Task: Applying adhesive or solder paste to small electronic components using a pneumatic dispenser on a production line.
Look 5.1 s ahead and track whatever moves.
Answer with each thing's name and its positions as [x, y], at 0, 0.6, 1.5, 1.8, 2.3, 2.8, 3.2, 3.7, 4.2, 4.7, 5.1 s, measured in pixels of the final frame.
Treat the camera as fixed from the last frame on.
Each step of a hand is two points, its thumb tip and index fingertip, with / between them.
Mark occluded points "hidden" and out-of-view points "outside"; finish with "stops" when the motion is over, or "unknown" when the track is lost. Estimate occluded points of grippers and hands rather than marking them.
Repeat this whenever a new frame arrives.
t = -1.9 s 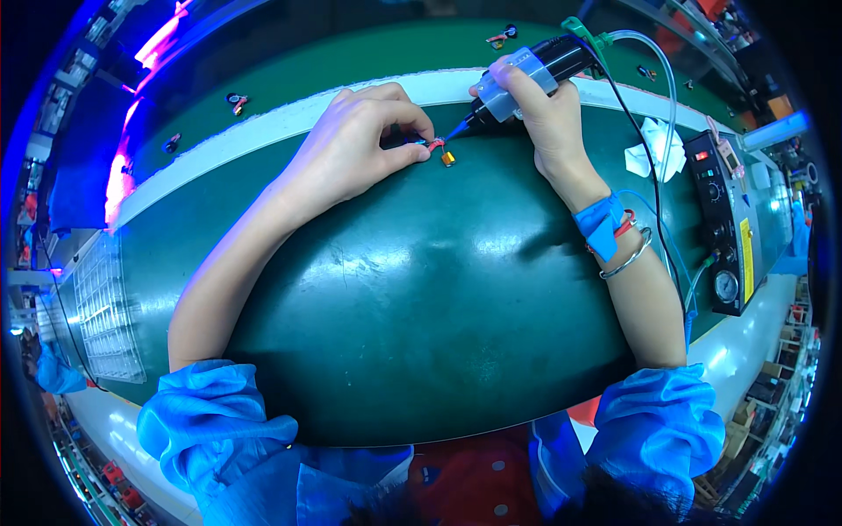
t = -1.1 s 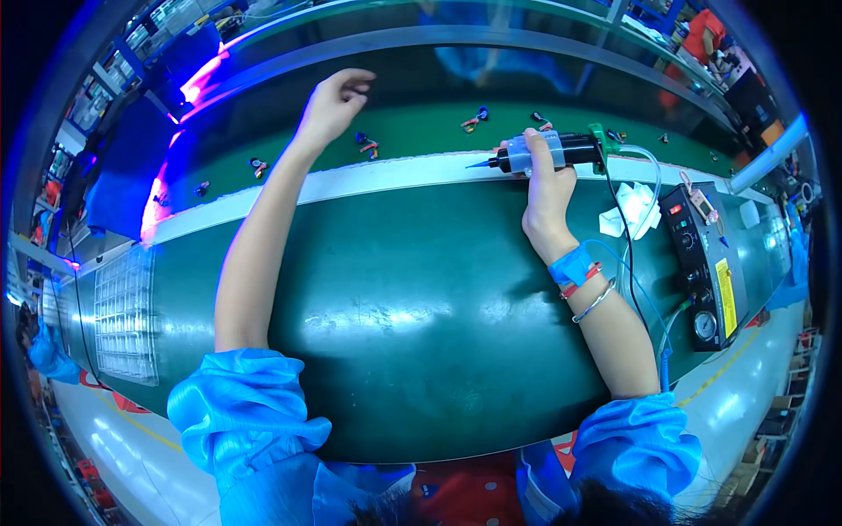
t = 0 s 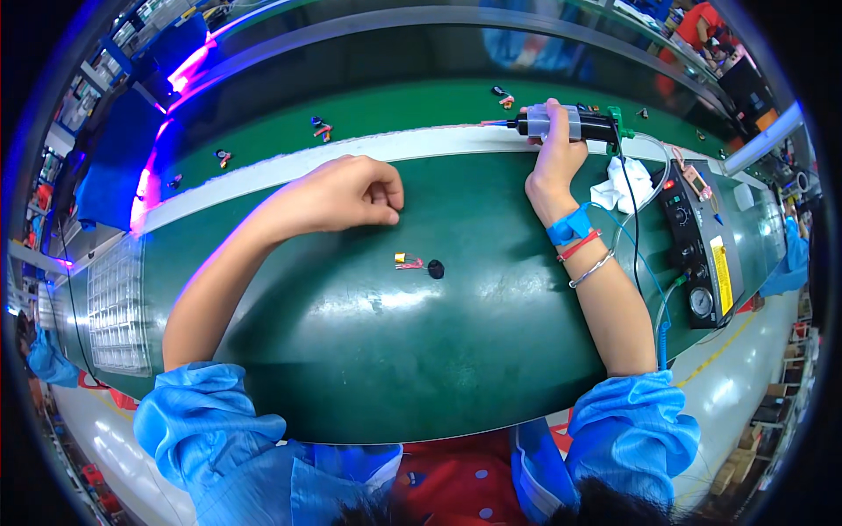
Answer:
black syringe dispenser with blue needle: [559, 124] [561, 121] [561, 124] [559, 120] [559, 121] [514, 133] [491, 139] [483, 143] [492, 134] [512, 133] [513, 131]
small wired component with yellow cell: [418, 264] [426, 213] [398, 200] [391, 199] [395, 209] [405, 200] [409, 201] [405, 201] [405, 199] [313, 134] hidden
left hand: [395, 225]/[393, 213] [408, 221]/[397, 211] [387, 217]/[389, 175] [383, 215]/[391, 185] [391, 219]/[390, 201] [405, 201]/[402, 190] [410, 202]/[404, 193] [408, 201]/[400, 194] [409, 201]/[403, 193] [309, 133]/[314, 118] [334, 107]/[330, 102]
right hand: [552, 100]/[553, 105] [553, 98]/[555, 101] [552, 98]/[552, 103] [551, 98]/[552, 103] [550, 98]/[551, 101] [499, 117]/[497, 115] [468, 131]/[468, 129] [459, 135]/[463, 130] [470, 124]/[468, 124] [496, 114]/[490, 117] [500, 115]/[496, 116]

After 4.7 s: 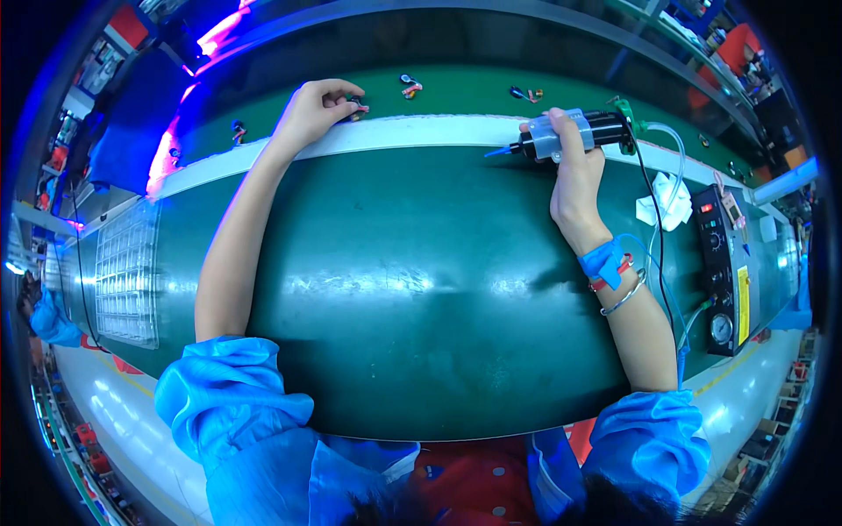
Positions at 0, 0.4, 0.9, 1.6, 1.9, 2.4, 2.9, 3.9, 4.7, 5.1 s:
black syringe dispenser with blue needle: [568, 134] [569, 132] [579, 135] [546, 140] [543, 140] [549, 136] [564, 133] [576, 129] [544, 135] [539, 137]
small wired component with yellow cell: [357, 108] hidden hidden [219, 148] stops
small wired component with yellow cell: [410, 87] [410, 87] [439, 108] [468, 192] [467, 193] [467, 192] [364, 105] [275, 123] stops
small wired component with yellow cell: [525, 93] [525, 93] [525, 93] [525, 93] [525, 93] [525, 93] [525, 93] [453, 176] [469, 197] [469, 199]
left hand: [350, 107]/[357, 92] [379, 83]/[374, 78] [421, 110]/[417, 116] [459, 194]/[452, 182] [458, 193]/[449, 182] [459, 191]/[448, 181] [357, 100]/[353, 90] [433, 152]/[438, 149] [451, 194]/[449, 186] [450, 193]/[448, 186]
right hand: [556, 112]/[547, 114] [559, 114]/[551, 114] [567, 114]/[558, 113] [525, 129]/[520, 126] [523, 131]/[517, 126] [529, 124]/[524, 124] [551, 115]/[543, 113] [563, 110]/[556, 113] [523, 127]/[519, 121] [516, 130]/[516, 119]

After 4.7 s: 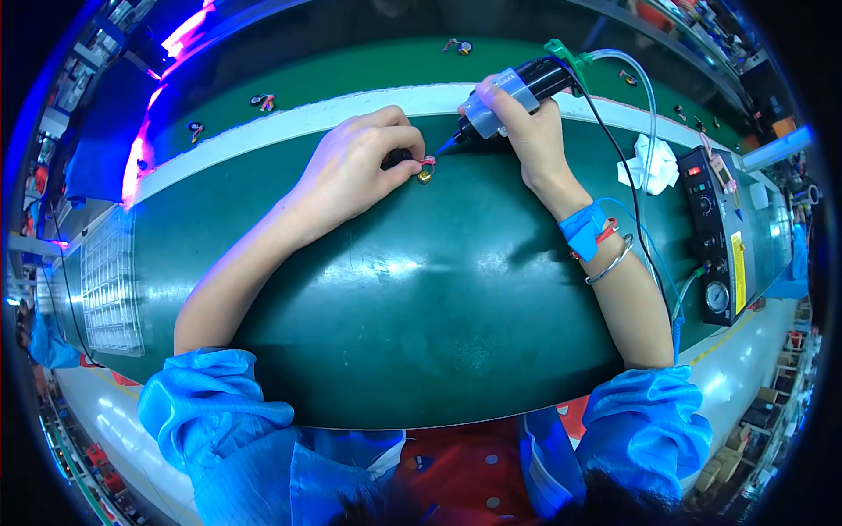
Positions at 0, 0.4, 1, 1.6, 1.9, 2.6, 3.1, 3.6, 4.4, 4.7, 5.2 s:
black syringe dispenser with blue needle: [510, 99] [505, 101] [507, 95] [533, 90] [533, 92] [562, 94] [517, 95] [516, 98] [557, 92] [578, 94] [602, 97]
small wired component with yellow cell: [421, 166] [420, 168] [418, 169] [181, 142] stops
small wired component with yellow cell: [458, 46] [458, 46] [458, 46] [458, 46] [396, 46] [425, 174] [438, 167] [437, 167] [358, 94] [324, 79] [324, 79]
small wired component with yellow cell: hidden hidden hidden hidden hidden [530, 47] [530, 47] [530, 47] [530, 47] [530, 47] [512, 52]
left hand: [413, 167]/[411, 159] [412, 167]/[410, 160] [411, 168]/[410, 157] [327, 58]/[335, 40] [378, 52]/[377, 42] [415, 171]/[425, 164] [420, 164]/[411, 158] [421, 165]/[411, 159] [353, 95]/[349, 90] [345, 24]/[347, 16] [493, 50]/[486, 47]
right hand: [486, 91]/[482, 86] [478, 94]/[479, 84] [479, 86]/[477, 84] [516, 70]/[509, 76] [518, 70]/[511, 74] [550, 69]/[550, 69] [492, 88]/[489, 85] [492, 95]/[488, 87] [551, 68]/[539, 72] [571, 67]/[563, 71] [599, 70]/[600, 73]

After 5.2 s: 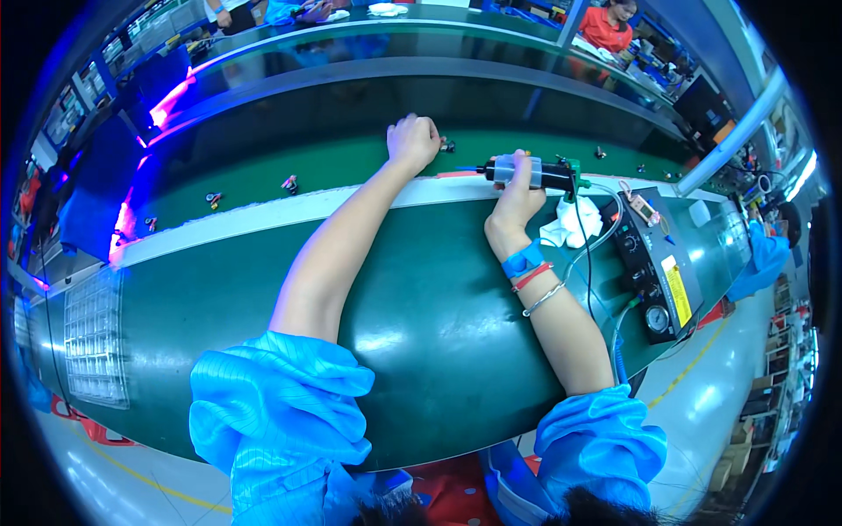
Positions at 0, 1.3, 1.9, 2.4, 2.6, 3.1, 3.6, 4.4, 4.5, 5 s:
black syringe dispenser with blue needle: [524, 172] [448, 187] [450, 183] [447, 188] [449, 185] [451, 183] [485, 171] stops
small wired component with yellow cell: [446, 145] hidden [378, 250] [379, 252] [378, 252] [379, 251] [305, 185] [276, 193] [272, 194] [249, 201]
right hand: [518, 149]/[522, 150] [427, 180]/[428, 178] [432, 172]/[431, 172] [427, 181]/[426, 179] [429, 176]/[429, 175] [432, 174]/[432, 171] [478, 152]/[476, 154] stops

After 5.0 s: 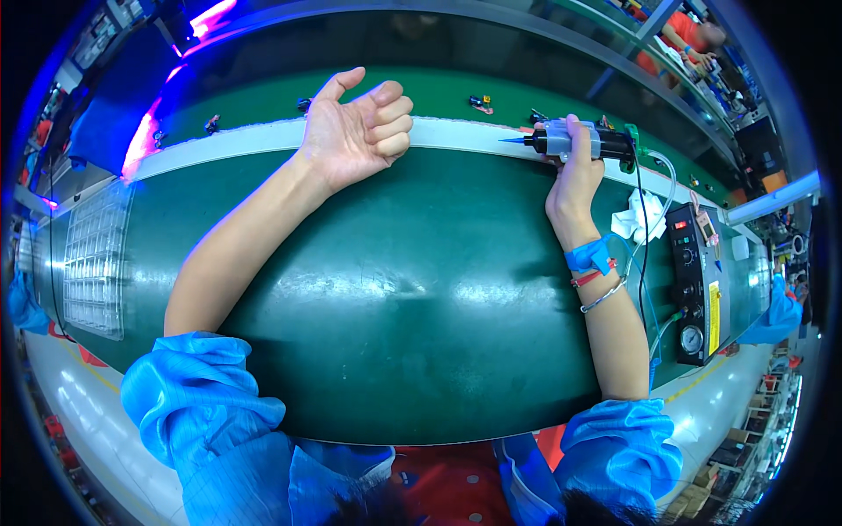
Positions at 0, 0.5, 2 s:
left hand: [369, 66]/[370, 101] [397, 72]/[400, 126] [404, 91]/[400, 89]

